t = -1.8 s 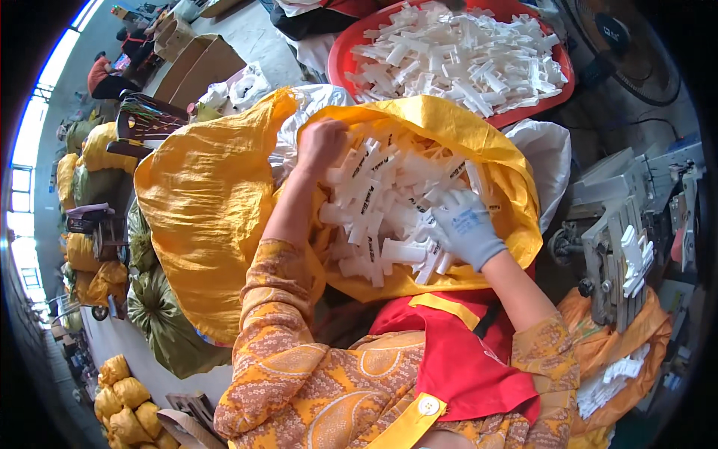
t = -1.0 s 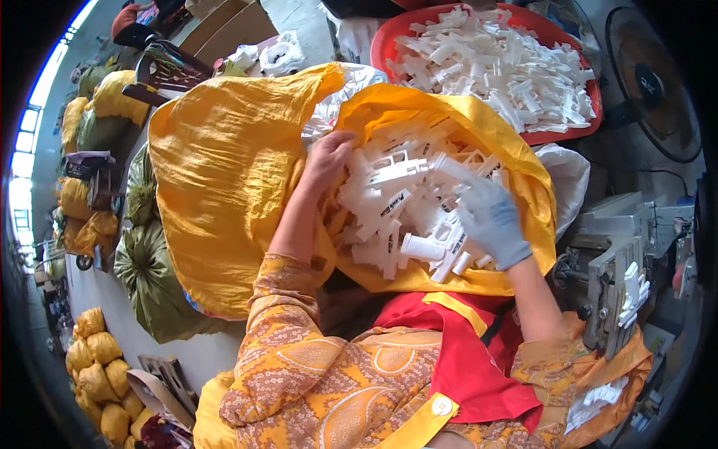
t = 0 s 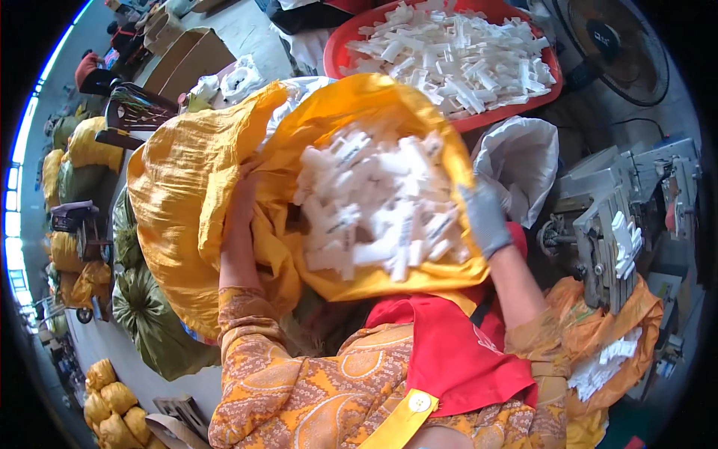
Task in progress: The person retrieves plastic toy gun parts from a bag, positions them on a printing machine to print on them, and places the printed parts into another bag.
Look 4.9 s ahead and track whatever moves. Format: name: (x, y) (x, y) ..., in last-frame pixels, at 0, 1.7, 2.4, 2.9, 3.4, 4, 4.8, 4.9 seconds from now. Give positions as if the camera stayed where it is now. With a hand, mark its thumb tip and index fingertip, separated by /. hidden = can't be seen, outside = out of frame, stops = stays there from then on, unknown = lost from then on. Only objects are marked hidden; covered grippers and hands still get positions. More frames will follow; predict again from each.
yellow woven sack of printed toy guns: (376, 189) (356, 199) (382, 198) (388, 190) (383, 191) (390, 192) (396, 182) (396, 182)
left hand: (261, 171)/(262, 162) (211, 181)/(211, 182) (326, 119)/(315, 115) (301, 95)/(297, 101) (377, 279)/(388, 244) (493, 173)/(495, 146) (562, 323)/(573, 303) (566, 334)/(584, 303)
right hand: (463, 190)/(459, 188) (384, 313)/(365, 291) (471, 164)/(484, 141) (501, 156)/(496, 137) (424, 297)/(418, 271) (513, 327)/(524, 306) (622, 372)/(628, 368) (620, 367)/(626, 362)

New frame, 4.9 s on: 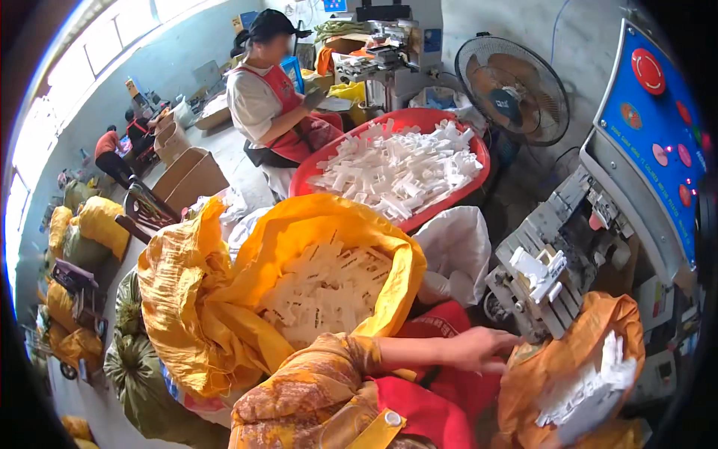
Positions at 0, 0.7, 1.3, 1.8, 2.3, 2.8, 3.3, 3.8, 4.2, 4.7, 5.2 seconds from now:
white plastic toy gun: (541, 273) (541, 273) (546, 274) (442, 229) hidden hidden hidden hidden hidden hidden hidden
white plastic toy gun: hidden (485, 307) (598, 354) (544, 275) stops
white plastic toy gun: hidden hidden hidden hidden hidden hidden hidden hidden hidden (531, 381) (513, 340)
left hand: (502, 373)/(516, 340) (464, 287)/(485, 283) (543, 259)/(537, 255) (420, 193)/(419, 202) (311, 234)/(312, 236) (420, 303)/(424, 275) (442, 296)/(443, 273) (471, 372)/(478, 361) (503, 399)/(539, 367) (504, 372)/(518, 351) (495, 328)/(501, 303)
right hand: (603, 381)/(611, 373) (481, 345)/(503, 318) (579, 389)/(585, 370) (551, 302)/(562, 279) (540, 317)/(549, 298) (565, 364)/(584, 342) (544, 367)/(564, 344) (610, 384)/(625, 378) (592, 383)/(608, 367) (539, 362)/(530, 353) (510, 365)/(533, 342)

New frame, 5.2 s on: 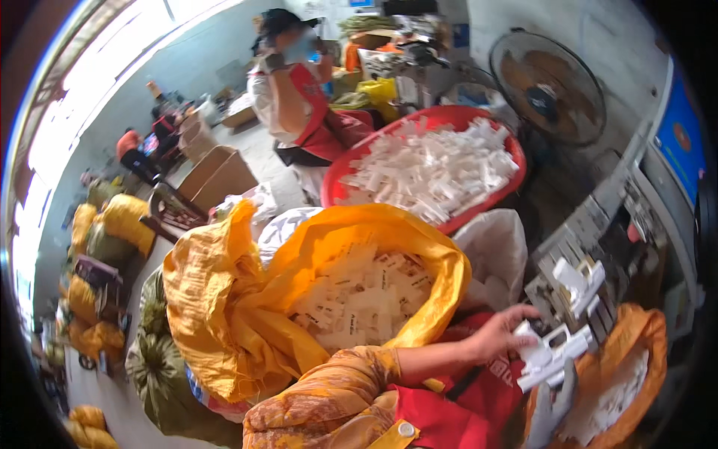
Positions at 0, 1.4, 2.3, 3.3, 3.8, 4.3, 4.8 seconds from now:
yellow woven sack of printed toy guns: (361, 286) (376, 291) (374, 285) stops
white plastic toy gun: (580, 284) (580, 284) (580, 284) (543, 241) (377, 265) hidden hidden
white plastic toy gun: (550, 355) (581, 367) (595, 383) (598, 293) (571, 279) stops
left hand: (534, 342)/(541, 316) (479, 282)/(485, 281) (461, 265)/(462, 251) (520, 218)/(508, 222) (363, 247)/(353, 253) (380, 247)/(374, 246) (445, 282)/(442, 280)
right hand: (545, 379)/(569, 357) (580, 404)/(591, 383) (592, 426)/(595, 392) (598, 328)/(613, 306) (579, 303)/(585, 282) (608, 378)/(613, 368) (604, 392)/(608, 381)

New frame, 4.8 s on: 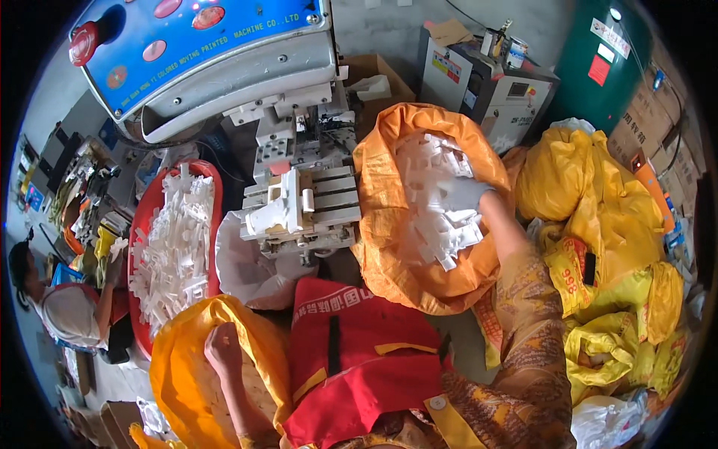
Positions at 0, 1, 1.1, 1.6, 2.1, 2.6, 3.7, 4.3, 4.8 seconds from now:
white plastic toy gun: (280, 209) (280, 209) (280, 209) (290, 197) (202, 329) hidden hidden hidden hidden
white plastic toy gun: hidden (452, 211) (448, 212) (426, 158) (279, 202) (280, 209) (280, 209) (280, 209) (291, 201)
white plastic toy gun: hidden hidden hidden hidden hidden hidden (314, 301) (275, 268) (345, 166)
left hand: (231, 327)/(230, 327) (252, 316)/(250, 316) (251, 310)/(249, 310) (271, 187)/(266, 192) (181, 336)/(186, 341) (189, 363)/(187, 364) (330, 289)/(334, 278) (278, 306)/(274, 277) (272, 197)/(265, 202)
right hand: (442, 195)/(436, 186) (461, 208)/(445, 190) (467, 212)/(450, 196) (466, 178)/(455, 152) (316, 207)/(294, 190) (368, 236)/(352, 217) (347, 287)/(330, 261) (308, 307)/(309, 262) (388, 198)/(389, 162)

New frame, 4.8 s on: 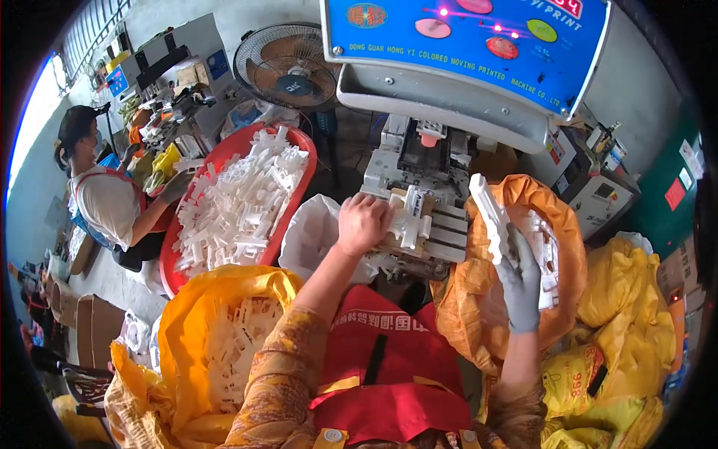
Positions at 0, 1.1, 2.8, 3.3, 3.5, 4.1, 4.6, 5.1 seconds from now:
white plastic toy gun: (491, 218) (404, 221) (404, 221) (404, 221) (408, 212) (233, 310) hidden hidden
white plastic toy gun: hidden hidden (425, 300) (464, 252) (472, 215) (394, 218) stops
left hand: (391, 206)/(381, 207) (273, 292)/(273, 287) (413, 308)/(420, 290) (384, 226)/(382, 210) (385, 189)/(376, 198) (206, 307)/(205, 312) (278, 291)/(277, 287) (301, 310)/(300, 307)
right hand: (500, 256)/(510, 225) (541, 225)/(541, 221) (435, 349)/(443, 332) (476, 285)/(487, 259) (489, 249)/(498, 224) (408, 226)/(408, 217) (523, 224)/(521, 219) (515, 218)/(522, 219)

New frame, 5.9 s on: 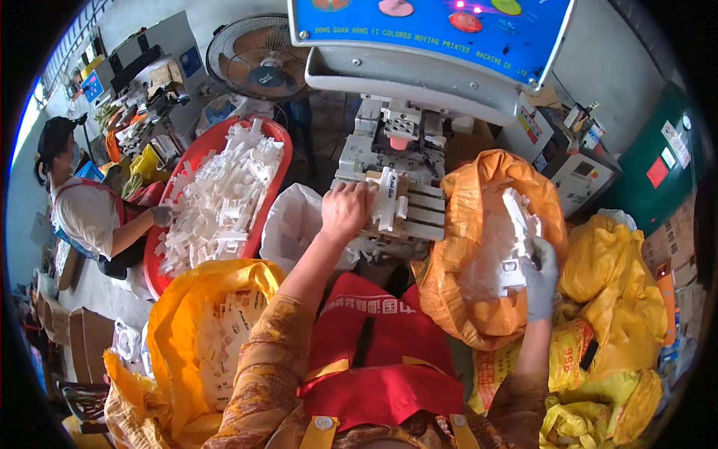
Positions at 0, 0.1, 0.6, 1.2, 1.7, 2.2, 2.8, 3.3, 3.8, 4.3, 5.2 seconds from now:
white plastic toy gun: (383, 200) (382, 190) (221, 304) hidden hidden hidden hidden hidden hidden hidden hidden
white plastic toy gun: (521, 227) (499, 214) (373, 202) (376, 203) (376, 203) (376, 203) (376, 203) (365, 171) (219, 315) hidden hidden
white plastic toy gun: hidden hidden hidden hidden (518, 242) (415, 272) (448, 263) (475, 223) (375, 204) stops
left hand: (371, 191)/(363, 188) (370, 173)/(358, 180) (197, 301)/(202, 305) (239, 287)/(237, 283) (356, 288)/(356, 272) (404, 274)/(405, 256) (364, 226)/(356, 207) (351, 161)/(344, 165) (203, 316)/(202, 316) (328, 315)/(328, 306) (386, 273)/(401, 258)
right hand: (522, 258)/(530, 240) (502, 249)/(513, 225) (396, 212)/(380, 195) (499, 231)/(501, 219) (510, 242)/(509, 200) (438, 305)/(446, 269) (461, 290)/(471, 260) (488, 265)/(495, 231) (402, 215)/(384, 194) (500, 231)/(499, 220) (394, 324)/(386, 303)

